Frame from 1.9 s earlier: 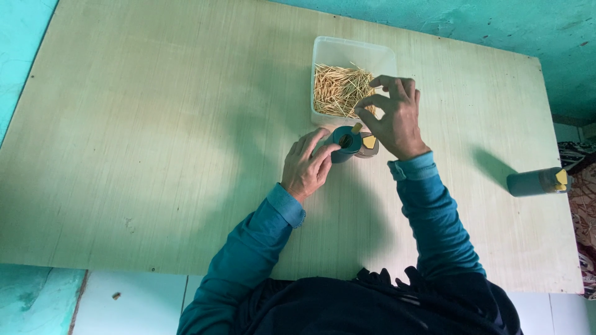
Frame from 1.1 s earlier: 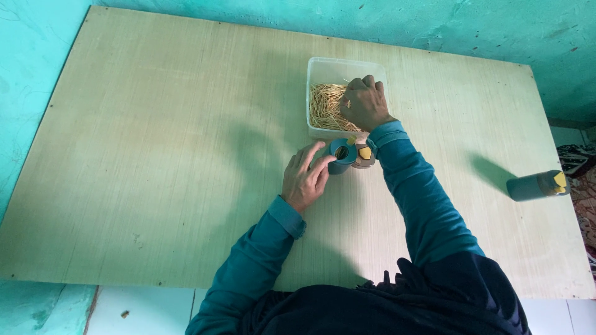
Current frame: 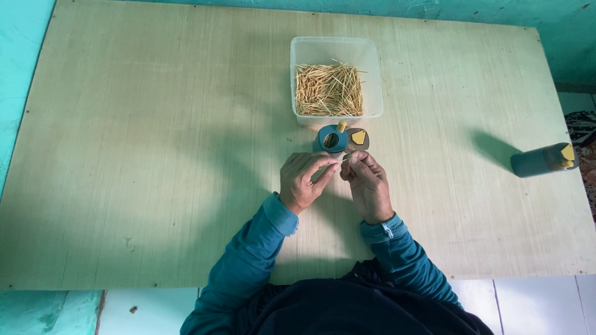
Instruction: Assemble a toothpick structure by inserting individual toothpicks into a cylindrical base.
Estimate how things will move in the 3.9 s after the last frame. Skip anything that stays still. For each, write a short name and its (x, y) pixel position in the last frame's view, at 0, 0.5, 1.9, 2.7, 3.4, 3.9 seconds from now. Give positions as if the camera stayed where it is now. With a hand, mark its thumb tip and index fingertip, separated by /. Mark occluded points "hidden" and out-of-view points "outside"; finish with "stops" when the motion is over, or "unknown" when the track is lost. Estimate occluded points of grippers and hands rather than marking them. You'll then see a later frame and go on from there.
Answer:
wooden toothpick: (344, 160) (340, 165) (337, 157) (342, 169) (331, 138) (326, 140)
left hand: (336, 165)/(336, 159) (335, 165)/(332, 160) (320, 154)/(319, 146) (338, 170)/(335, 169) (316, 149)/(312, 147) (316, 150)/(313, 149)
right hand: (353, 158)/(348, 159) (350, 163)/(349, 165) (349, 162)/(346, 166) (348, 165)/(348, 161) (334, 133)/(338, 128) (329, 135)/(330, 134)

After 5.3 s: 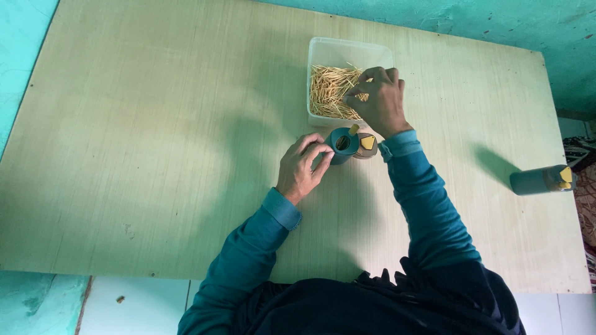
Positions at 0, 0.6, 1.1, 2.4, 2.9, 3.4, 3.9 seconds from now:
wooden toothpick: hidden (358, 89) (362, 164) (351, 170) (344, 172) (348, 171) (348, 167)
left hand: (332, 153)/(328, 152) (334, 156)/(331, 154) (358, 174)/(356, 164) (350, 172)/(350, 167) (350, 177)/(346, 175) (350, 177)/(349, 163) (345, 168)/(345, 167)
right hand: (345, 99)/(354, 97) (360, 80)/(358, 82) (376, 159)/(376, 156) (354, 173)/(353, 170) (349, 179)/(350, 170) (363, 169)/(364, 166) (355, 170)/(356, 166)

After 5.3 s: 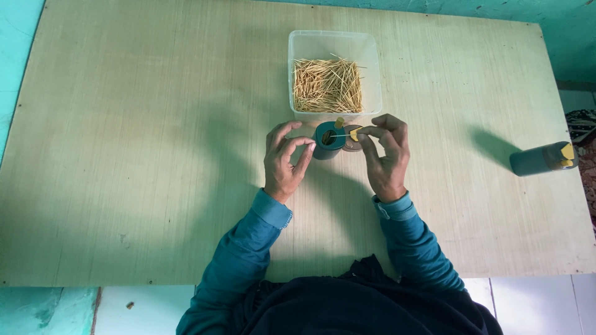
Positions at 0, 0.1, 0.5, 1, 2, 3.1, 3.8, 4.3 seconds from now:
wooden toothpick: (343, 136) (339, 134) (326, 138) hidden hidden hidden hidden hidden
wooden toothpick: hidden hidden hidden hidden hidden (344, 144) (348, 154) (343, 157)
left hand: (311, 146)/(311, 144) (311, 145)/(312, 144) (317, 150)/(317, 144) (319, 151)/(320, 143) (319, 152)/(326, 140) (335, 164)/(329, 141) (332, 159)/(331, 154) (332, 159)/(331, 154)
right hand: (361, 134)/(362, 132) (349, 133)/(350, 129) (329, 136)/(334, 131) (327, 138)/(331, 133) (331, 95)/(329, 88) (354, 136)/(352, 141) (365, 152)/(364, 151) (359, 156)/(357, 155)

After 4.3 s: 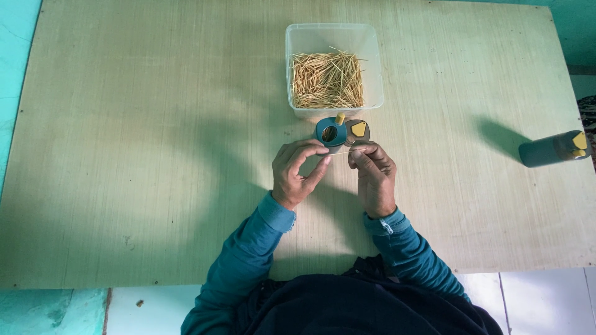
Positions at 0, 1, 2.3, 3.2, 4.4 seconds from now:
left hand: (326, 156)/(325, 151) (332, 157)/(331, 155) stops

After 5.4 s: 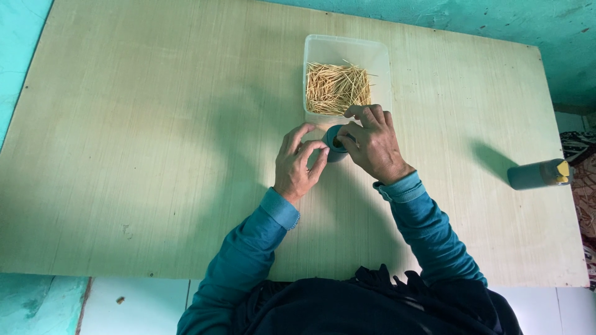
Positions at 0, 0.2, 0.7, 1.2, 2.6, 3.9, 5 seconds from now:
wooden toothpick: hidden hidden hidden hidden (362, 79) (355, 166) (356, 166)
left hand: (326, 150)/(323, 149) (326, 150)/(323, 149) (325, 151)/(323, 149) (326, 151)/(322, 149) (331, 152)/(327, 150) (348, 169)/(348, 167) (347, 167)/(346, 166)
right hand: (340, 137)/(345, 135) (338, 138)/(343, 135) (342, 141)/(340, 137) (341, 142)/(341, 139) (363, 81)/(365, 79) (360, 166)/(360, 165) (364, 169)/(363, 164)

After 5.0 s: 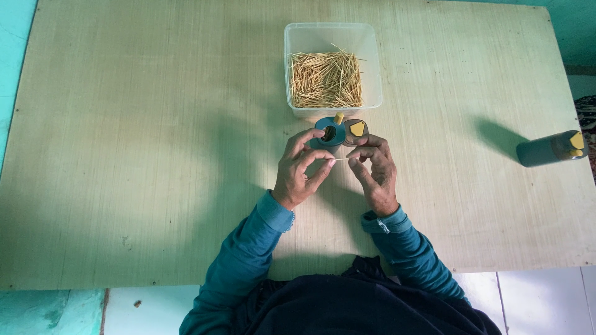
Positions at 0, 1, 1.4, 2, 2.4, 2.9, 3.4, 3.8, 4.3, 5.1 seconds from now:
right hand: (351, 161)/(349, 155) (348, 159)/(345, 156) (346, 160)/(344, 156) (345, 161)/(344, 159) (338, 166)/(338, 164) (354, 160)/(354, 155) (346, 163)/(348, 155) (346, 162)/(348, 155) (343, 163)/(344, 158) (348, 161)/(349, 159)

